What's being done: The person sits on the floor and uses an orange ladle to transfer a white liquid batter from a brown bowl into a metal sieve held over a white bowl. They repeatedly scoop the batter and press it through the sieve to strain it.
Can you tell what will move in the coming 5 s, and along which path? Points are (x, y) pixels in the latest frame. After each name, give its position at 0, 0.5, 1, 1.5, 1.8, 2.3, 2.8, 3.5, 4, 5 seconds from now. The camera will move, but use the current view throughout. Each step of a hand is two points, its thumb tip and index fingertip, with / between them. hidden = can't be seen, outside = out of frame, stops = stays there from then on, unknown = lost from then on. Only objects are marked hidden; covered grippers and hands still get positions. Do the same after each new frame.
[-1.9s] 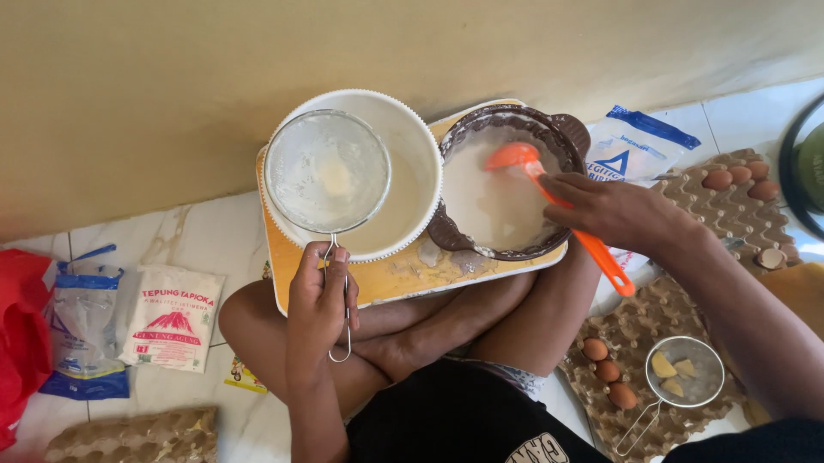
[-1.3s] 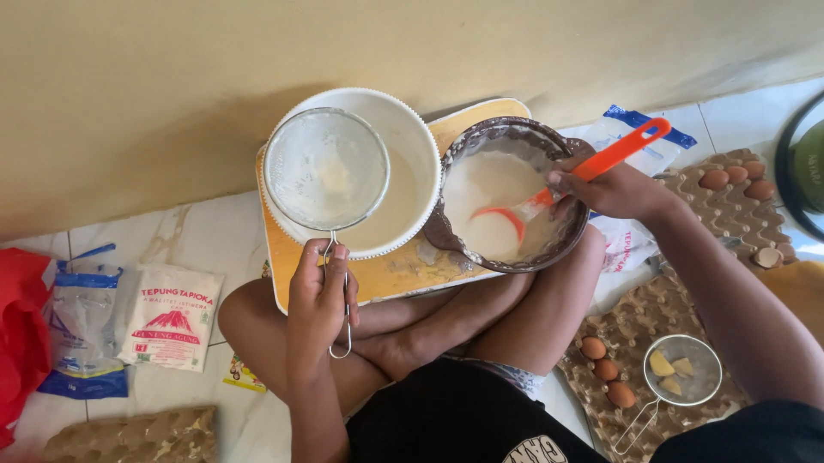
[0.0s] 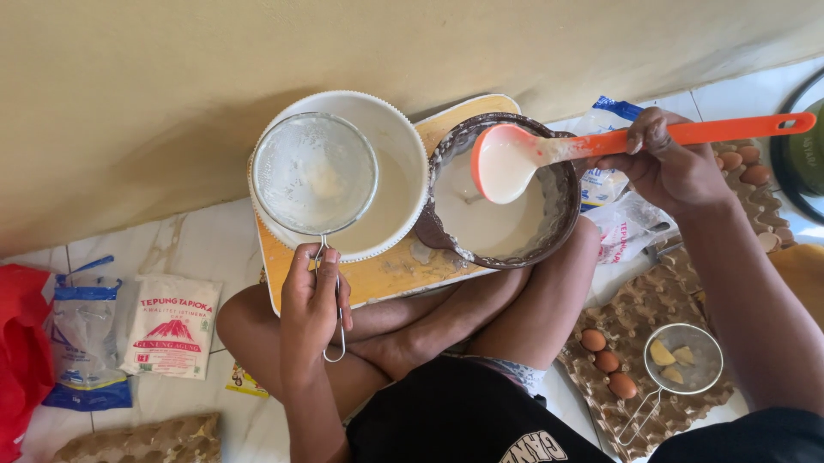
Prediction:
orange plastic ladle: (612, 143) (647, 115) (632, 142) (560, 177) (553, 200) (552, 172) (569, 164) (574, 166) (569, 182) (532, 252)
right hand: (656, 125)/(638, 145) (727, 107)/(687, 124) (684, 130)/(658, 153) (541, 164)/(537, 183) (538, 185)/(544, 212) (542, 161)/(535, 181) (560, 155)/(586, 179) (573, 157)/(579, 182) (566, 184)/(550, 195) (543, 260)/(525, 265)

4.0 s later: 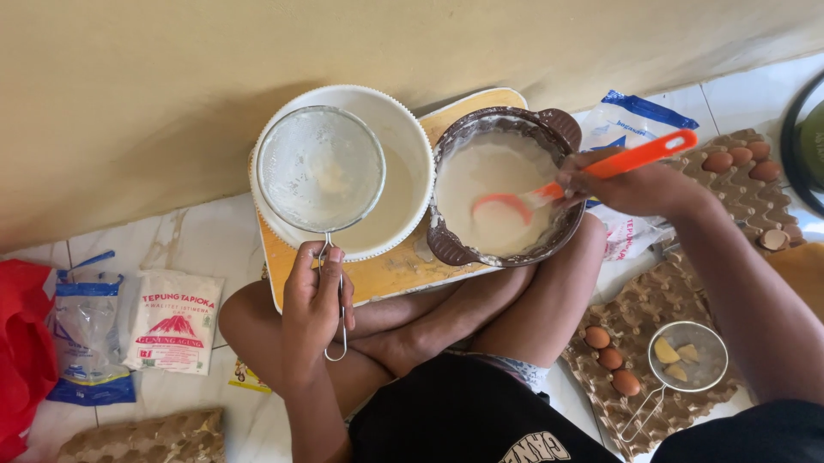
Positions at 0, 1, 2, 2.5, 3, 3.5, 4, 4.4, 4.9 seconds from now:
orange plastic ladle: (577, 179) (538, 250) (573, 190) (592, 183) (618, 169) (630, 169) (638, 159) (589, 136) (445, 137)
batter-coated metal sieve: (323, 188) (320, 193) (317, 185) (327, 185) (330, 190) (331, 194) (331, 194) (335, 199) (351, 200)
left hand: (329, 256)/(342, 255) (335, 255)/(340, 271) (336, 248)/(344, 263) (339, 252)/(343, 265) (342, 259)/(350, 265) (343, 265)/(351, 269) (343, 264)/(351, 269) (343, 268)/(359, 264) (354, 264)/(368, 265)
right hand: (574, 181)/(557, 192) (549, 258)/(531, 263) (552, 173)/(557, 200) (609, 154)/(594, 184) (637, 139)/(626, 173) (656, 138)/(638, 179) (669, 128)/(650, 171) (627, 104)/(614, 133) (450, 106)/(454, 143)

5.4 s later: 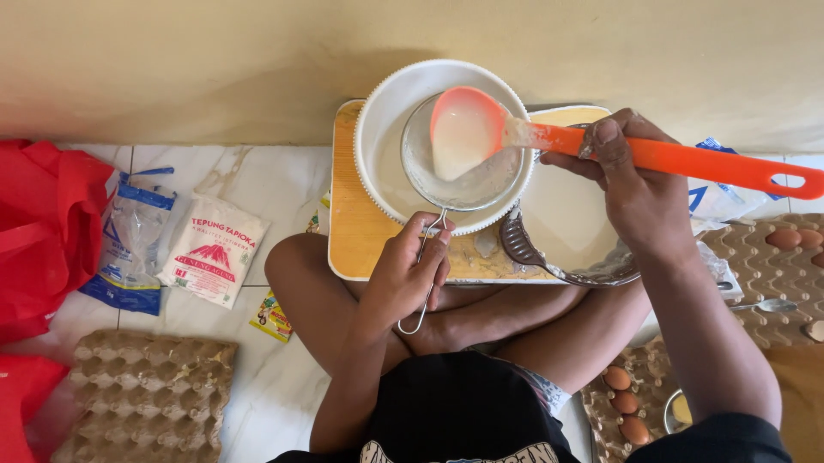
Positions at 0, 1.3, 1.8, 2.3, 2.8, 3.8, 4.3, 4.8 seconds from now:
orange plastic ladle: (592, 145) (609, 142) (592, 144) (567, 134) (577, 99) (546, 111) (589, 104) (548, 167)
batter-coated metal sieve: (457, 171) (448, 171) (442, 169) (439, 164) (454, 172) (461, 184) stops
left hand: (447, 234)/(451, 239) (439, 234)/(443, 241) (432, 232)/(436, 237) (431, 229)/(433, 233) (438, 232)/(446, 239) (443, 238)/(457, 242) (445, 245)/(457, 246) (441, 244)/(455, 234)
right hand: (604, 123)/(589, 154) (627, 127)/(614, 148) (599, 126)/(596, 145) (566, 113)/(562, 140) (576, 75)/(577, 106) (542, 85)/(545, 122) (589, 75)/(587, 113) (547, 180)/(548, 187)

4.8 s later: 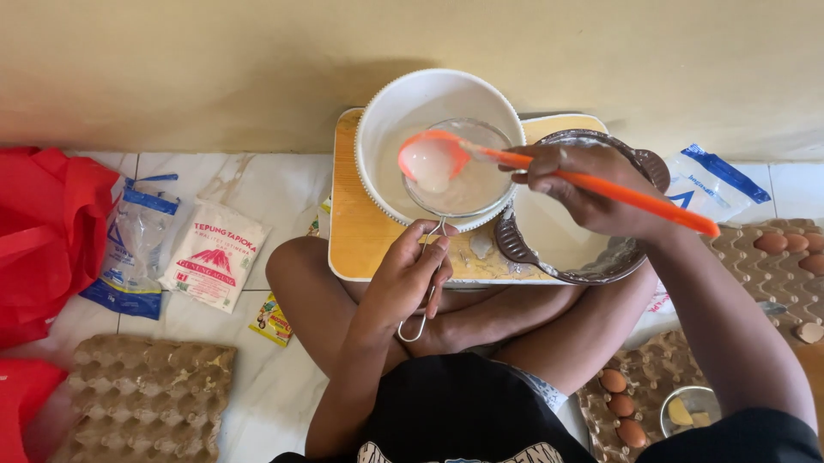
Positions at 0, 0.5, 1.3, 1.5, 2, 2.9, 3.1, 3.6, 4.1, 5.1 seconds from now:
orange plastic ladle: (541, 167) (573, 137) (549, 130) (561, 122) (539, 152) (558, 150) (522, 179) (529, 170) (525, 192) (543, 168)
batter-coated metal sieve: (456, 184) (464, 185) (453, 184) (450, 184) (436, 173) (455, 175) (454, 170) (454, 162) (444, 163) (436, 156)
left hand: (440, 242)/(454, 233) (456, 243)/(465, 245) (444, 238)/(453, 241) (444, 241)/(453, 241) (431, 230)/(442, 233) (446, 238)/(454, 238) (446, 235)/(456, 226) (440, 232)/(450, 220) (434, 230)/(440, 223) (417, 228)/(428, 218)
right hand: (540, 179)/(540, 186) (577, 118)/(577, 138) (547, 108)/(544, 136) (568, 90)/(577, 113) (533, 168)/(516, 167) (587, 172)/(563, 183) (528, 204)/(500, 162) (533, 198)/(501, 151) (542, 232)/(530, 221) (553, 202)/(556, 190)

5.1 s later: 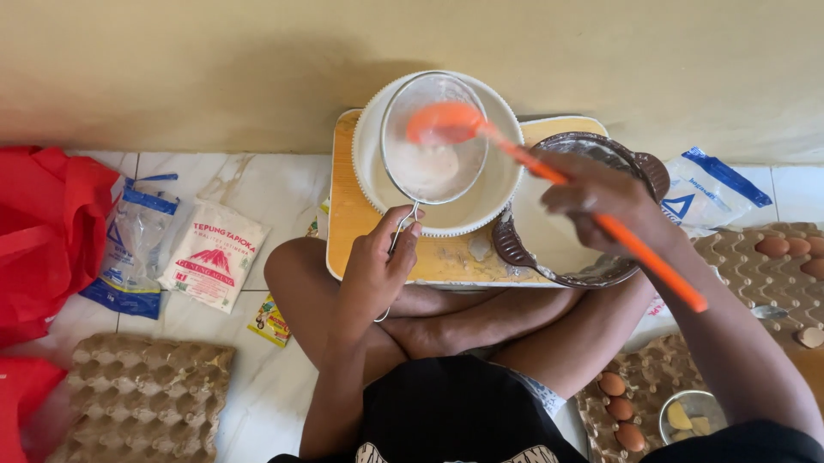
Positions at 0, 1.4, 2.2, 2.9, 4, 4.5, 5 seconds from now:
orange plastic ladle: (538, 170) (565, 164) (568, 165) (573, 162) (631, 147) (574, 187) (673, 189)
batter-coated metal sieve: (431, 156) (480, 133) (485, 148) (492, 151) (411, 143) (454, 170) (454, 173)
left hand: (411, 229)/(423, 218) (420, 213)/(435, 189) (422, 218)/(436, 195) (420, 218)/(438, 192) (409, 202)/(416, 209) (441, 222)/(447, 231) (442, 227)/(446, 236)
right hand: (548, 203)/(550, 192) (584, 144)/(569, 156) (583, 143)/(569, 156) (593, 141)/(577, 155) (698, 129)/(675, 152) (586, 218)/(585, 221) (656, 245)/(623, 195)

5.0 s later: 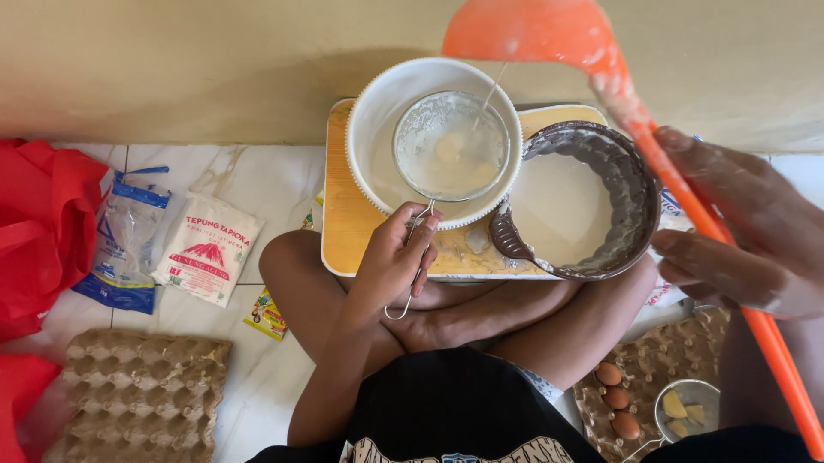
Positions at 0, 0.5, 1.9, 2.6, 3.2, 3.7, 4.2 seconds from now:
orange plastic ladle: (669, 177) (574, 225) (576, 182) (554, 167) (573, 136) (580, 109) (590, 78)
right hand: (652, 235)/(619, 183) (573, 255)/(559, 243) (574, 211)/(549, 195) (560, 185)/(548, 190) (571, 121)/(562, 141) (570, 96)/(568, 120) (580, 58)/(581, 83)

